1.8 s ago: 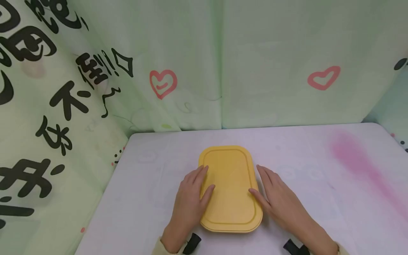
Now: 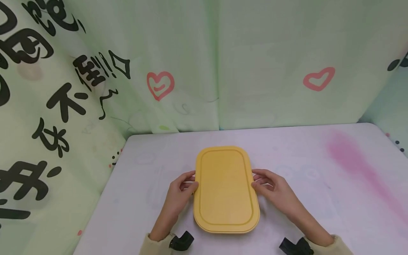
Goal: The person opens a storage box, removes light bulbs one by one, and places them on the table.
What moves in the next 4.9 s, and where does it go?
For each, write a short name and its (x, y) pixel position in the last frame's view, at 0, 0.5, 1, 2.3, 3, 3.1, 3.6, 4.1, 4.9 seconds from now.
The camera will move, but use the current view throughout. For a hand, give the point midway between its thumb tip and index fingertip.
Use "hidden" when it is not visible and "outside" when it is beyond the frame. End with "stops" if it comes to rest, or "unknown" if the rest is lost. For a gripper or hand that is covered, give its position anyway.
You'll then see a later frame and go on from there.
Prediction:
yellow plastic box lid: (226, 188) (226, 187) (221, 185) (197, 184) (183, 184) (181, 184) (173, 184) (166, 185) (161, 187)
left hand: (203, 175) (202, 174) (198, 172) (178, 172) (167, 172) (165, 172) (158, 173) (153, 176) (150, 180)
right hand: (255, 176) (255, 174) (252, 172) (230, 174) (215, 174) (212, 173) (204, 174) (197, 181) (188, 182)

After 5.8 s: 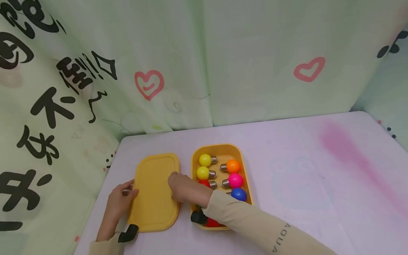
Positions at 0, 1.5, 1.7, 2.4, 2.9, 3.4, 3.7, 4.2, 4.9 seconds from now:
left hand: (143, 184) (162, 173) (172, 173) (196, 174) stops
right hand: (181, 186) (187, 176) (193, 173) (209, 169) (214, 166) (214, 160) (213, 158) (209, 158) (209, 157)

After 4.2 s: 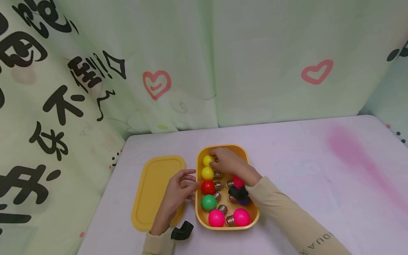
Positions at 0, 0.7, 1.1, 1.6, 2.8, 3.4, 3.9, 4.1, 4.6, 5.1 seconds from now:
yellow light bulb: (209, 161) (209, 161) (210, 160) (218, 158) (243, 143) (253, 147) (257, 153) (258, 152) (258, 153) (265, 160)
right hand: (214, 158) (214, 158) (216, 156) (223, 157) (248, 144) (258, 148) (262, 153) (262, 153) (262, 151) (257, 149)

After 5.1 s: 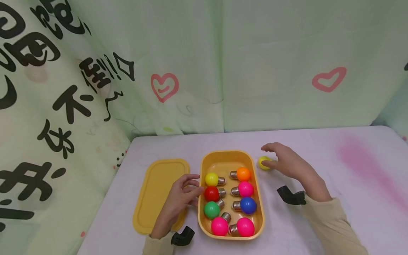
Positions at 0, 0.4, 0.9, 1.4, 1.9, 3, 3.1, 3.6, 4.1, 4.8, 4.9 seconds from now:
yellow light bulb: (213, 180) (213, 180) (213, 180) (213, 180) (212, 179) (218, 173) (220, 172) (233, 168) (252, 168) (269, 176) (271, 177)
right hand: (264, 157) (250, 159) (237, 164) (223, 171) (217, 177) (222, 173) (224, 172) (237, 168) (256, 169) (273, 177) (274, 178)

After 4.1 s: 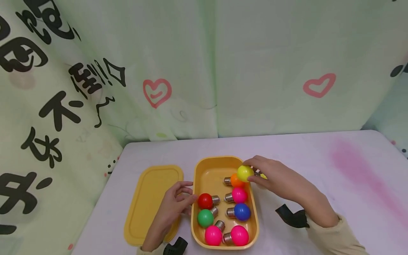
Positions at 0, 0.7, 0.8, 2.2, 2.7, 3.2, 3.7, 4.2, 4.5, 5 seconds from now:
yellow light bulb: (246, 174) (263, 182) (265, 183) (265, 185) stops
right hand: (250, 174) (267, 183) (268, 184) (267, 185) (268, 184) (267, 187) (263, 183) (243, 182) (232, 185) (218, 190)

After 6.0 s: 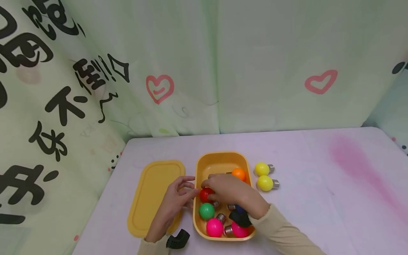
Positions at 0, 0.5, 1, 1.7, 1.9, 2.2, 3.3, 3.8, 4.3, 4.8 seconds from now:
red light bulb: (207, 195) (207, 194) (213, 187) (235, 184) (242, 183) (252, 185) (270, 195) stops
right hand: (210, 192) (209, 195) (216, 189) (240, 187) (247, 187) (256, 188) (273, 198) (272, 201) (273, 197) (270, 192)

